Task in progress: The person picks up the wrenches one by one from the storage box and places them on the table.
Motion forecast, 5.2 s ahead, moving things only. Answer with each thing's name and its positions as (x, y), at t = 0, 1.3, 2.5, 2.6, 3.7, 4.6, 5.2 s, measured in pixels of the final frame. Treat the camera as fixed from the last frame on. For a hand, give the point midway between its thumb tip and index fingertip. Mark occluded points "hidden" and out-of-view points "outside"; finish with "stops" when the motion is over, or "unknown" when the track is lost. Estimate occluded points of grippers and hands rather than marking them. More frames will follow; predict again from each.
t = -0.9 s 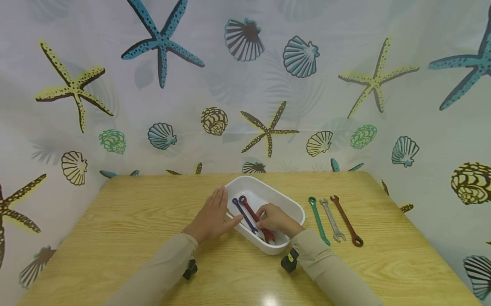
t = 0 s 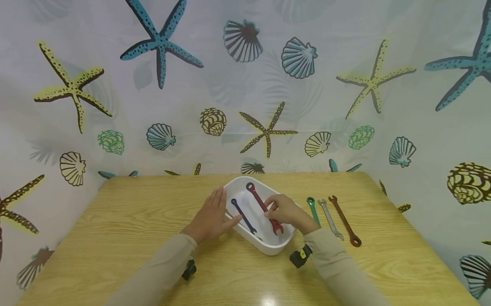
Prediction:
red wrench: (265, 208) (340, 211) (356, 220) stops
right hand: (265, 209) (335, 207) (352, 219) (352, 218) (353, 219) (324, 196) (287, 192)

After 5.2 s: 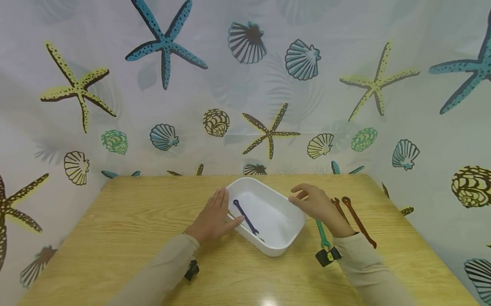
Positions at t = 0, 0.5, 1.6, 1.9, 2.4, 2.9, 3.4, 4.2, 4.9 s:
small dark blue wrench: (245, 218) (245, 218) (247, 216) (251, 216) (249, 219) (247, 219) (247, 218) (254, 210) (285, 199)
right hand: (290, 193) (260, 201) (255, 218) (257, 218) (257, 222) (254, 223) (254, 223) (258, 214) (288, 204)

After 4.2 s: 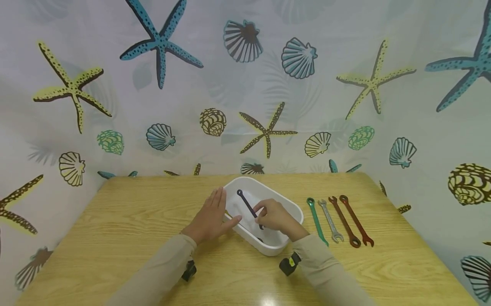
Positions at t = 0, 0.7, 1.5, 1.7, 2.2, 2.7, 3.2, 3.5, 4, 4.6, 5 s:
small dark blue wrench: (251, 209) (282, 198) (345, 205) (357, 207) (363, 216) stops
right hand: (256, 214) (285, 203) (344, 208) (356, 211) (362, 219) (362, 220) (365, 220) (364, 221) (366, 220) (346, 206) (304, 195)

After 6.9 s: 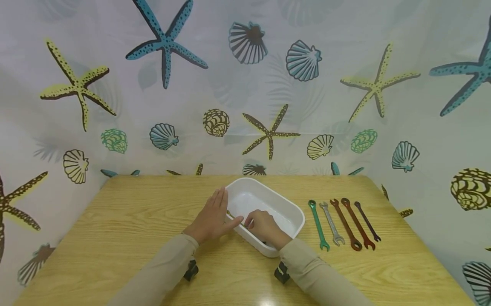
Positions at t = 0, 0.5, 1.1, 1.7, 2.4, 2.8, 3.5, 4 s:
gold wrench: (246, 228) (246, 227) (245, 225) (260, 213) (319, 203) (356, 204) (376, 215) hidden
right hand: (250, 225) (247, 226) (248, 224) (262, 213) (316, 201) (350, 201) (372, 212) unknown

